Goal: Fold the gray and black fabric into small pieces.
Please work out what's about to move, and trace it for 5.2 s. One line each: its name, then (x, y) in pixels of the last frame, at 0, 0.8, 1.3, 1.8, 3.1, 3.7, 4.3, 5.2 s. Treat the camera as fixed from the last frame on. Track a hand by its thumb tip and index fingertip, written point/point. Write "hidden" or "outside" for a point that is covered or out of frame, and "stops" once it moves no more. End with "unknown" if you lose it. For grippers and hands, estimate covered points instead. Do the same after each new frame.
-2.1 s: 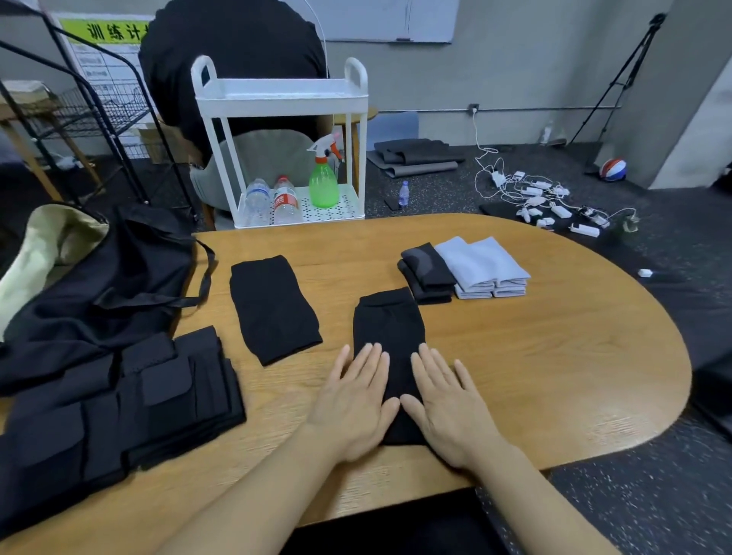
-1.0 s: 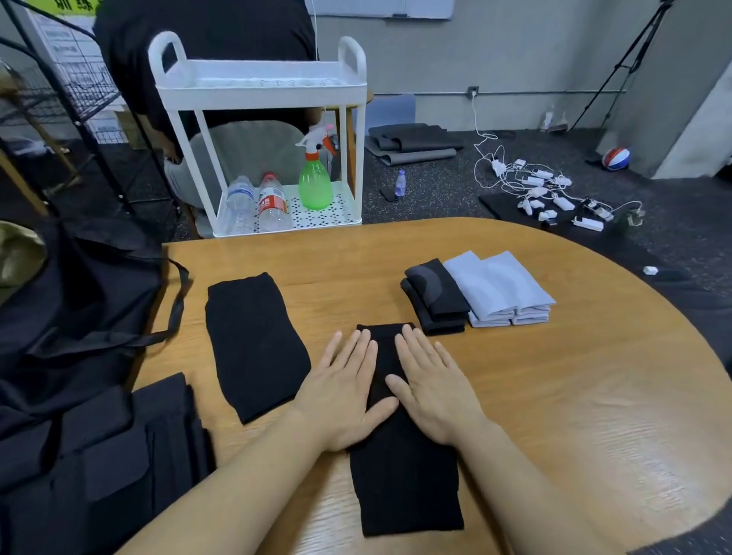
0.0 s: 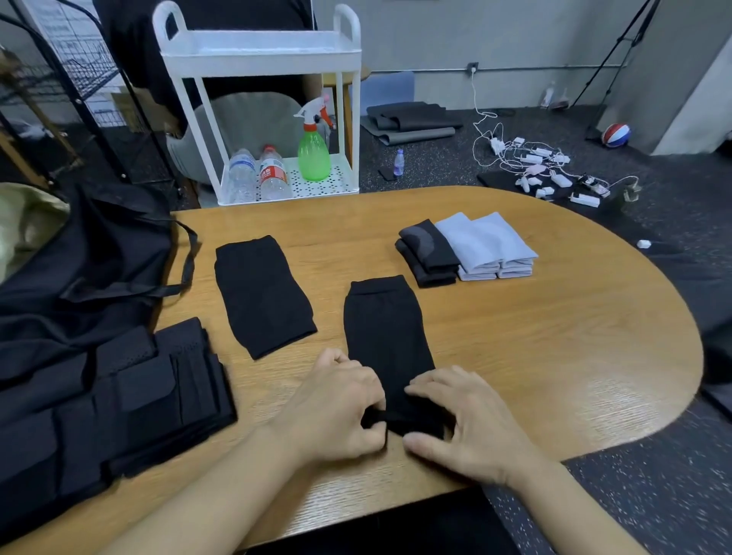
black fabric sleeve with gray patch: (390, 352) (386, 336) (390, 339) (386, 335) (407, 340) (409, 351) (405, 360) (399, 344)
left hand: (387, 424)/(378, 419) (373, 342)/(359, 353) (346, 340)/(336, 332) (392, 406)/(369, 382) (425, 361)/(411, 364) (383, 371)/(397, 361) (407, 419)/(399, 404) (385, 341)/(374, 331)
right hand: (405, 434)/(399, 389) (412, 341)/(419, 349) (444, 340)/(441, 343) (410, 392)/(416, 360) (448, 339)/(439, 340) (431, 383)/(432, 376) (443, 397)/(435, 376) (424, 343)/(430, 352)

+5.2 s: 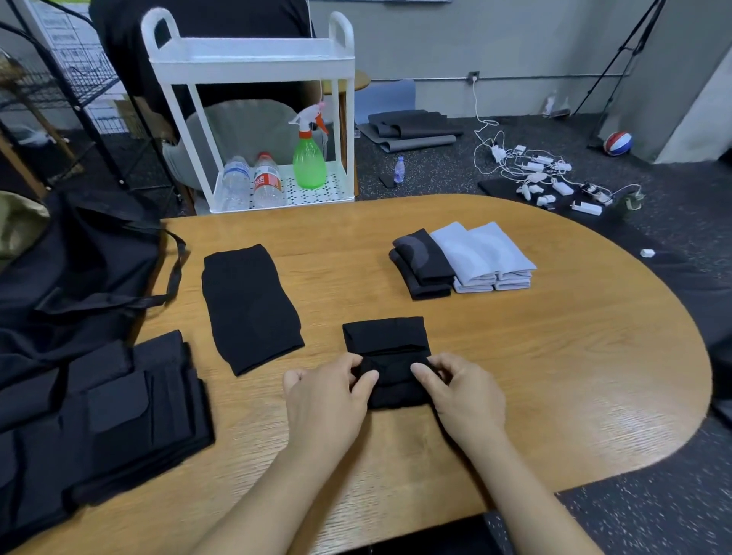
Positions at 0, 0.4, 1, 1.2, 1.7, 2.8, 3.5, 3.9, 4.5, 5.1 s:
black fabric sleeve with gray patch: (389, 360) (388, 362) (389, 358) (390, 364) (390, 359) (405, 340) (397, 360) (394, 363) (392, 357) (388, 371)
left hand: (372, 358)/(362, 346) (367, 376)/(356, 366) (390, 420)/(376, 374) (371, 422)/(359, 378) (385, 410)/(382, 402) (387, 323)/(378, 333) (368, 334)/(359, 348) (362, 343)/(346, 334) (414, 390)/(381, 363) (375, 394)/(367, 341)
right hand: (414, 360)/(421, 369) (419, 366)/(426, 359) (404, 407)/(416, 369) (418, 408)/(433, 371) (418, 421)/(406, 374) (425, 335)/(418, 342) (424, 325)/(431, 351) (425, 325)/(433, 330) (406, 382)/(396, 348) (401, 390)/(414, 356)

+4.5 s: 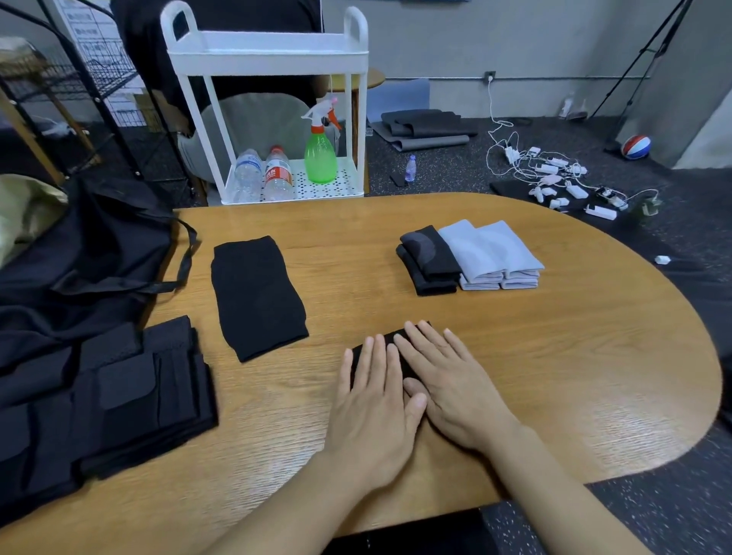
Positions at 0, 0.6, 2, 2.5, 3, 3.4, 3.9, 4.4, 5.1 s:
black fabric sleeve with gray patch: (395, 349) (390, 362) (409, 316) (385, 281) (384, 276) (389, 275) (383, 275) stops
black fabric sleeve with gray patch: (257, 298) (257, 298) (257, 298) (257, 298) (257, 298) (257, 298) (272, 312) (315, 339) (331, 354)
left hand: (416, 383)/(383, 355) (377, 385)/(370, 333) (390, 267)/(378, 265) (389, 244)/(384, 246) (379, 234)/(384, 247) (378, 261)/(391, 257) (251, 244)/(272, 225) (276, 320)/(299, 295) (322, 381)/(311, 337)
right hand: (408, 374)/(399, 341) (402, 382)/(417, 350) (442, 319)/(445, 317) (404, 293)/(397, 287) (406, 288)/(402, 279) (382, 302)/(383, 295) (285, 340)/(283, 330) (328, 413)/(320, 394) (345, 386)/(334, 346)

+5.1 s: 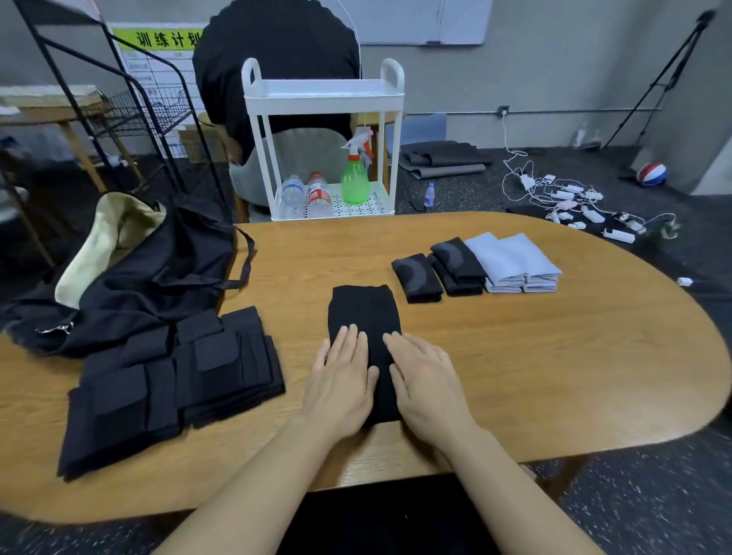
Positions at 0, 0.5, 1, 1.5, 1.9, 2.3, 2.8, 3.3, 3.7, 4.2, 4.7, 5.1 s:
black fabric sleeve with gray patch: (371, 347) (366, 349) (370, 367) (380, 390) (378, 384) (372, 363) (371, 346) (373, 345) (374, 346) (371, 346) (383, 358) (376, 350)
left hand: (372, 358)/(360, 323) (360, 380)/(346, 341) (339, 364)/(327, 330) (357, 331)/(341, 299) (347, 328)/(332, 294) (384, 436)/(376, 406) (359, 351)/(351, 380) (367, 354)/(351, 339) (346, 359)/(349, 345) (373, 394)/(345, 371) (348, 372)/(333, 359) (392, 361)/(388, 364)
right hand: (394, 359)/(382, 328) (367, 386)/(379, 344) (382, 373)/(387, 337) (363, 321)/(374, 295) (368, 318)/(384, 294) (395, 375)/(383, 365) (397, 368)/(394, 369) (394, 342)/(406, 348) (416, 345)/(417, 346) (391, 388)/(392, 355) (377, 412)/(367, 391) (406, 327)/(395, 321)

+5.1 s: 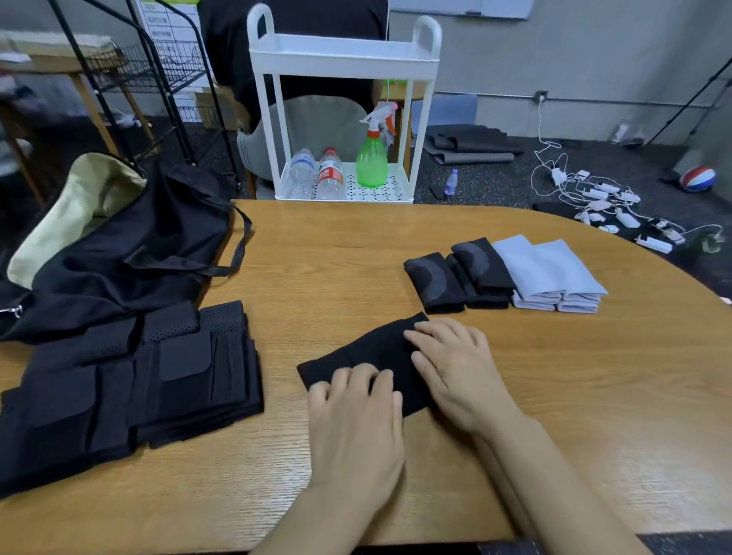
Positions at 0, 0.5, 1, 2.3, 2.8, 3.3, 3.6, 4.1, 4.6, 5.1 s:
black fabric sleeve with gray patch: (377, 360) (395, 367) (389, 362) (375, 361) (374, 360) (372, 348) (372, 355) (373, 361) (381, 343) (380, 343)
left hand: (394, 391)/(390, 389) (382, 372)/(375, 372) (393, 399)/(395, 399) (355, 360)/(360, 370) (350, 349)/(334, 345) (363, 417)/(376, 377) (366, 412)/(361, 360) (366, 388)/(374, 375) (353, 331)/(354, 341) (349, 320)/(327, 308)
right hand: (416, 348)/(403, 334) (428, 398)/(430, 378) (439, 390)/(432, 379) (407, 353)/(417, 388) (404, 340)/(425, 356) (380, 405)/(381, 368) (398, 413)/(407, 371) (397, 414)/(382, 376) (412, 339)/(405, 342) (416, 317)/(416, 325)

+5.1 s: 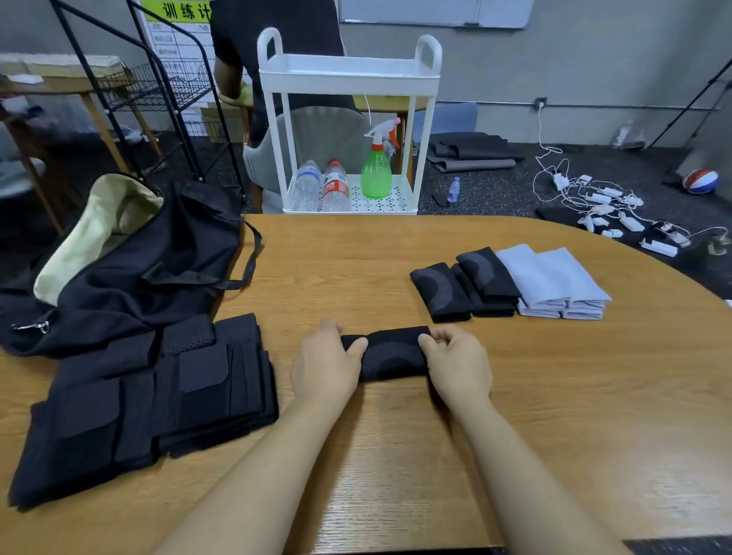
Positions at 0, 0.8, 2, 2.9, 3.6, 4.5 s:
black fabric sleeve with gray patch: (390, 354) (393, 355) (430, 310) (447, 275) (454, 256) (460, 257)
left hand: (359, 332)/(337, 320) (379, 367)/(355, 336) (414, 276)/(391, 267) (429, 240)/(432, 242) (476, 306)/(494, 276) (410, 317)/(415, 270)
right hand: (424, 328)/(424, 335) (411, 385)/(413, 332) (462, 311)/(473, 311) (467, 295)/(466, 296) (536, 300)/(538, 280) (417, 319)/(441, 288)

